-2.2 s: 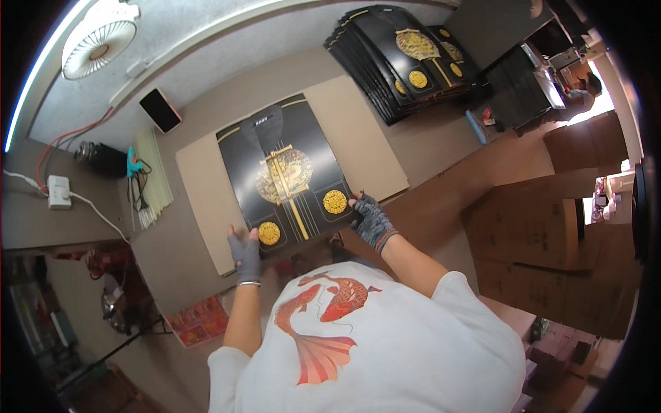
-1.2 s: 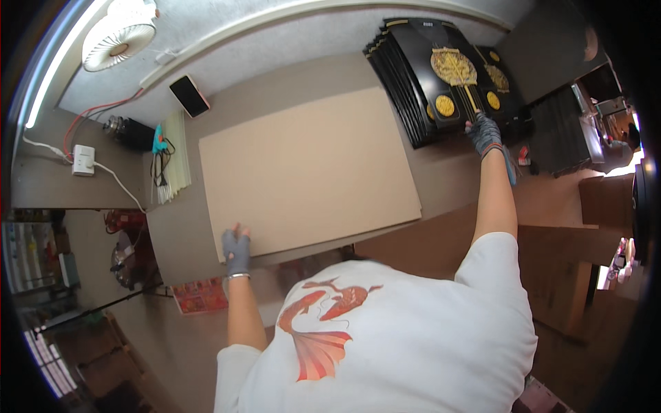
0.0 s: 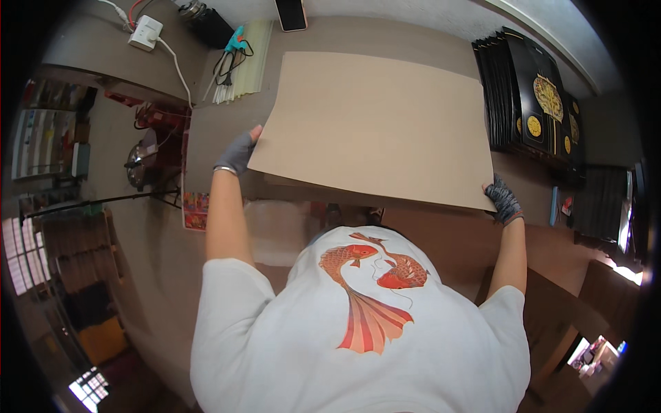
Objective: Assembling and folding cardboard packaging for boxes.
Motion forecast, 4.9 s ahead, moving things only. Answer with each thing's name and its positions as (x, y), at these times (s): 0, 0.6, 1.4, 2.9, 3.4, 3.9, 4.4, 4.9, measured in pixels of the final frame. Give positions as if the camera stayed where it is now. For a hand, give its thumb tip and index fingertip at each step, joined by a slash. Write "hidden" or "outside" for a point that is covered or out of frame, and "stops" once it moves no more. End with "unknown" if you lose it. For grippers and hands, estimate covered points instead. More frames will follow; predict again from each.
black and gold printed cardboard sheet: (380, 126) (388, 132) (385, 135) (383, 137) (379, 145) (380, 144) (382, 137) (383, 143)
left hand: (263, 129)/(274, 135) (366, 136)/(368, 108) (358, 175)/(375, 119) (375, 174)/(379, 120) (372, 168)/(376, 125) (375, 166)/(378, 123) (377, 172)/(380, 122) (362, 115)/(356, 81)
right hand: (484, 183)/(482, 171) (510, 156)/(494, 143) (381, 151)/(391, 119) (383, 135)/(395, 103) (396, 102)/(408, 80) (399, 198)/(403, 167) (386, 141)/(389, 122) (380, 150)/(384, 124)

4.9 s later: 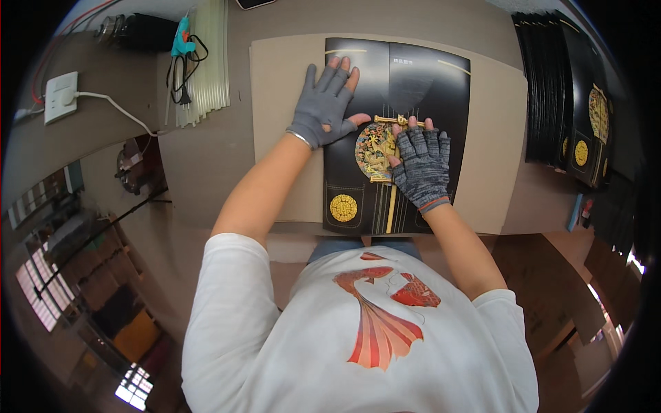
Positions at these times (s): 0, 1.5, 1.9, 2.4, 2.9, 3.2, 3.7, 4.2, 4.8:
black and gold printed cardboard sheet: (395, 142) (398, 151) (399, 159) (424, 149) (430, 142) (442, 147) (463, 153) (612, 165) (599, 114)
left hand: (366, 116)/(354, 68) (321, 193)/(319, 193) (332, 199)/(328, 204) (358, 203)/(357, 201) (356, 160)/(347, 166) (372, 186)/(370, 193) (380, 126)/(373, 131) (421, 167)/(420, 156) (260, 172)/(229, 163)
right hand: (393, 158)/(397, 125) (440, 213)/(450, 204) (447, 210)/(454, 208) (416, 204)/(407, 202) (418, 204)/(411, 196) (421, 199)/(411, 203) (452, 219)/(444, 213) (588, 198)/(585, 201) (539, 177)/(540, 171)

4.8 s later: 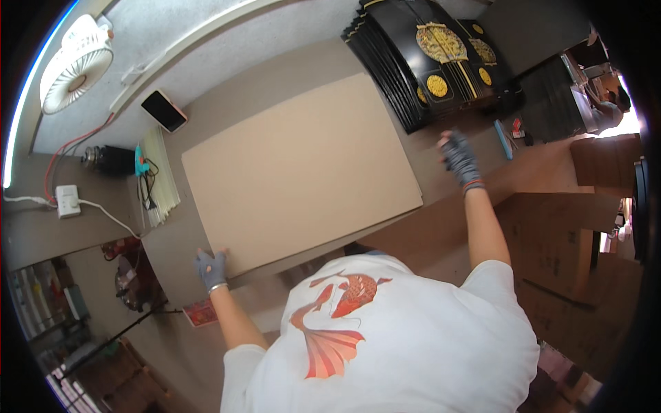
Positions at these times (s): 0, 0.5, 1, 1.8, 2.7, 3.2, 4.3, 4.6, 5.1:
black and gold printed cardboard sheet: (302, 173) (293, 186) (284, 189) (288, 193) (279, 194) (278, 193) (279, 187) stops
left hand: (220, 248)/(198, 248) (227, 244)/(206, 245) (212, 237)/(201, 224) (300, 228)/(286, 179) (298, 234)/(276, 177) (303, 223)/(275, 170) (307, 213)/(278, 169) (300, 204)/(275, 166) (300, 208)/(279, 164)
right hand: (439, 140)/(442, 136) (409, 182)/(422, 159) (418, 170)/(417, 151) (408, 133)/(396, 123) (298, 202)/(291, 166) (300, 202)/(290, 166) (298, 195)/(288, 158) (299, 196)/(288, 159) (297, 179)/(290, 143)

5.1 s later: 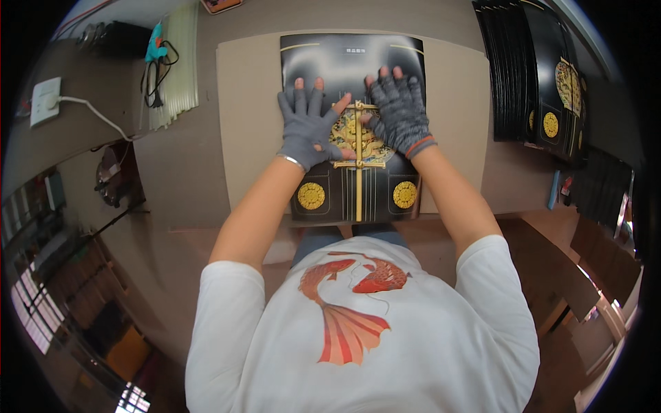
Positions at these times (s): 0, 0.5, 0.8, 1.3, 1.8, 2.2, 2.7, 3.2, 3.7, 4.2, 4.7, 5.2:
black and gold printed cardboard sheet: (356, 130) (359, 130) (358, 131) (356, 129) (354, 129) (357, 129) (360, 131) (361, 134) (362, 134) (406, 125) (564, 84) (564, 89)
left hand: (352, 156)/(348, 95) (350, 157)/(350, 94) (351, 152)/(347, 89) (334, 104)/(329, 56) (332, 193)/(339, 142) (348, 214)/(342, 166) (366, 195)/(350, 137) (365, 186)/(354, 130) (295, 193)/(287, 189) (336, 193)/(334, 198) (257, 164)/(217, 149) (221, 152)/(214, 143)
right hand: (360, 120)/(369, 77) (388, 109)/(394, 72) (386, 226)/(385, 200) (356, 131)/(356, 102) (357, 125)/(356, 98) (353, 121)/(355, 95) (404, 9)/outside (387, 224)/(386, 197) (416, 196)/(422, 191) (437, 185)/(432, 182) (572, 137)/(570, 143) (467, 188)/(481, 178)

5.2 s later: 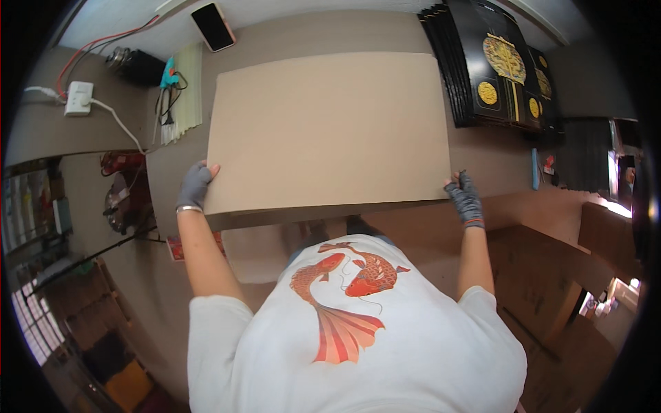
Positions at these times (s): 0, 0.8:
left hand: (218, 167)/(213, 162) (310, 145)/(296, 108)
right hand: (443, 181)/(456, 171) (438, 130)/(445, 104)

